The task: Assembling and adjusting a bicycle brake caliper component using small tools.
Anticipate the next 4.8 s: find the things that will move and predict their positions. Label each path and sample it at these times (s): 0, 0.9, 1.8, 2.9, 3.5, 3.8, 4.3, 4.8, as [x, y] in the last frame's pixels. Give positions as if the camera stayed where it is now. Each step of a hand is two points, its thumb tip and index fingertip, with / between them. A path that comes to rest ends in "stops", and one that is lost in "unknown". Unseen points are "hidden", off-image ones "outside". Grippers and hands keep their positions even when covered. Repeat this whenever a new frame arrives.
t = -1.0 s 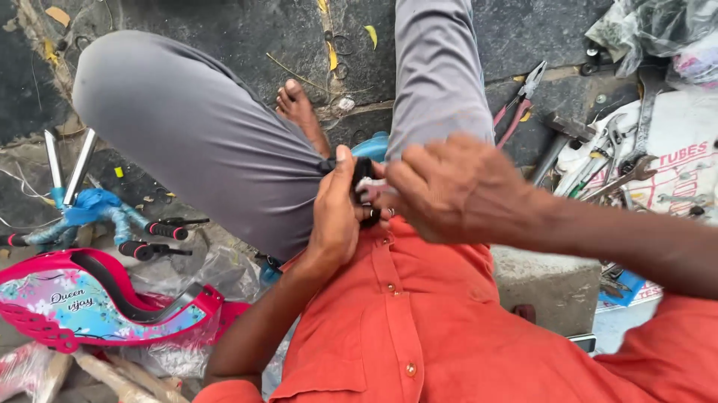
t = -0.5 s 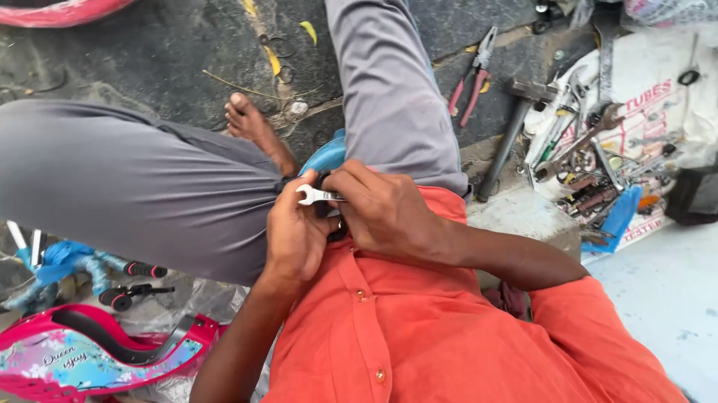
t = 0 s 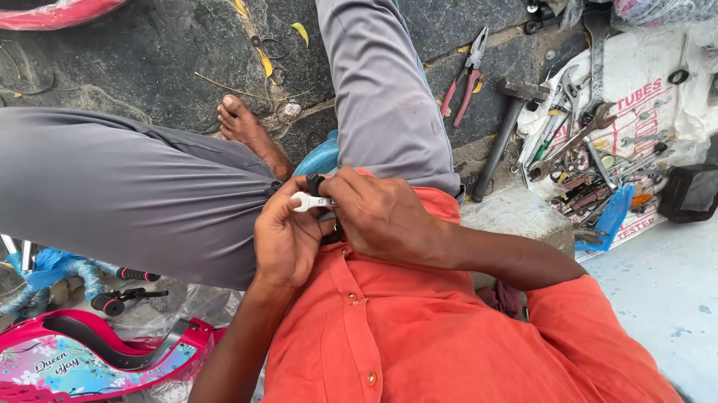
small silver wrench: [322, 203] [344, 177] [338, 203] [330, 162] [351, 165] [328, 177] [352, 169] [341, 179]
left hand: [304, 199]/[318, 180] [281, 180]/[328, 173] [283, 188]/[327, 168] [284, 189]/[328, 169] [283, 185]/[331, 166] [283, 186]/[330, 166] [288, 183]/[336, 164] [288, 187]/[332, 175]
right hand: [335, 204]/[331, 190] [339, 194]/[330, 174] [341, 204]/[323, 191] [361, 152]/[333, 149] [379, 158]/[349, 158] [350, 178]/[333, 171] [384, 154]/[361, 154] [369, 175]/[345, 178]

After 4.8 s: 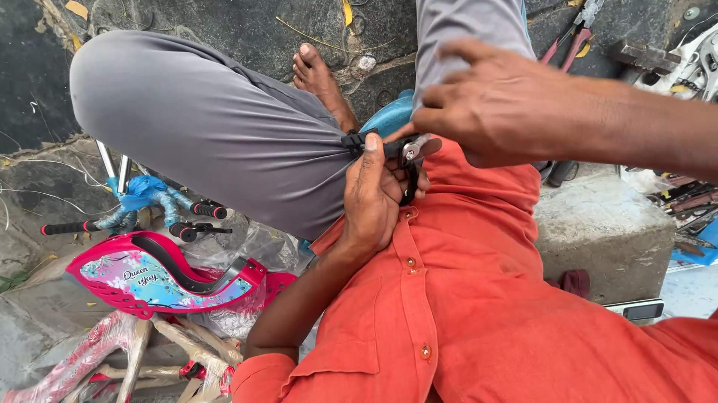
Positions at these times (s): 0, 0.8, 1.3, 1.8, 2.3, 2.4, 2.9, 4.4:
black bicycle brake lever: [404, 153] [403, 164] [411, 159] [417, 153] [417, 154] [413, 153] [419, 154] [413, 160]
small silver wrench: [424, 138] [433, 144] [438, 148] [450, 148] [436, 135] [436, 129] [449, 141] hidden
left hand: [367, 138]/[414, 133] [371, 143]/[404, 148] [380, 141]/[426, 131] [388, 135]/[430, 126] [388, 136]/[430, 123] [386, 134]/[428, 121] [391, 136]/[432, 122] [390, 143]/[422, 162]
right hand: [456, 137]/[428, 137] [430, 135]/[421, 118] [446, 143]/[440, 133] [451, 149]/[459, 135] [446, 147]/[435, 127] [435, 152]/[434, 126] [454, 152]/[448, 135] [429, 159]/[429, 128]

